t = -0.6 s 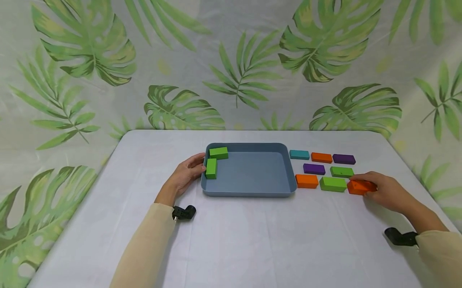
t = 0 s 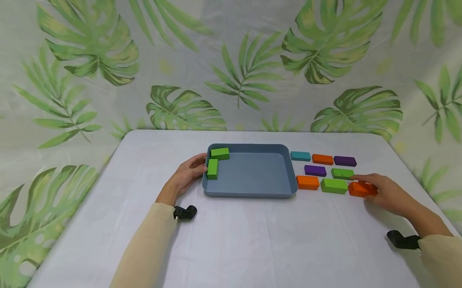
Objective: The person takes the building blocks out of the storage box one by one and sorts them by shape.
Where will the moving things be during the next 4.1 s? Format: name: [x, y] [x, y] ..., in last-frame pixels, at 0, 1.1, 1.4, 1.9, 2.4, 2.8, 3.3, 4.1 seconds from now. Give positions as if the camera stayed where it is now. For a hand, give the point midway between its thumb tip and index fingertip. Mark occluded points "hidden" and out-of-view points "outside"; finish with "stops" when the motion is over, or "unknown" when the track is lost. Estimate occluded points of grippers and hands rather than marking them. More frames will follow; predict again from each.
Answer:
right hand: [361, 186] [316, 153] [292, 153] [259, 159] [236, 168] [224, 171] [217, 173] [216, 176]

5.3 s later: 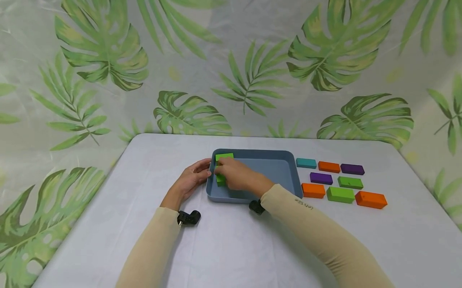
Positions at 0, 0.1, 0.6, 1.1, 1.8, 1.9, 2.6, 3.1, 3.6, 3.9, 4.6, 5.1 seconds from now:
thick green rectangular block: [221, 177] [221, 177] [221, 177] [223, 182] [221, 182] [222, 183] [237, 170] [284, 167] [328, 179] [335, 184] [342, 197] [335, 207]
right hand: [224, 177] [226, 177] [223, 175] [229, 179] [225, 182] [224, 182] [236, 169] [281, 167] [325, 180] [332, 184] [339, 197] [331, 205]

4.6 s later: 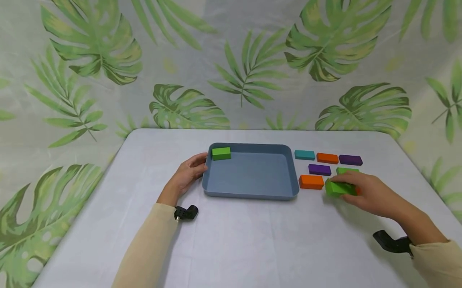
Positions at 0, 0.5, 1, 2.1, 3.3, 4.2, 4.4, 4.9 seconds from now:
thick green rectangular block: [341, 189] [333, 198] [330, 200] stops
thick green rectangular block: [221, 153] [221, 153] [221, 153] [221, 153] [221, 153] [219, 159] [220, 157] [232, 154]
right hand: [337, 189] [329, 197] [326, 199] [314, 172] [223, 150] [221, 158] [223, 156] [231, 154]

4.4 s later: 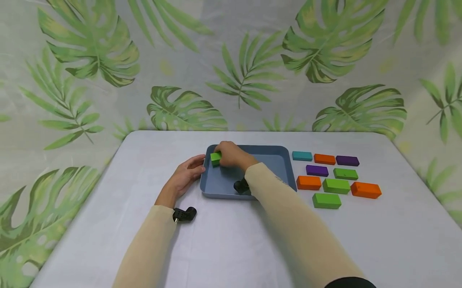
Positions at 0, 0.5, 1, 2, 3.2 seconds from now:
thick green rectangular block: [218, 158] [229, 156] [276, 157] [360, 177] [359, 204]
right hand: [220, 157] [229, 155] [274, 158] [355, 179] [356, 204]

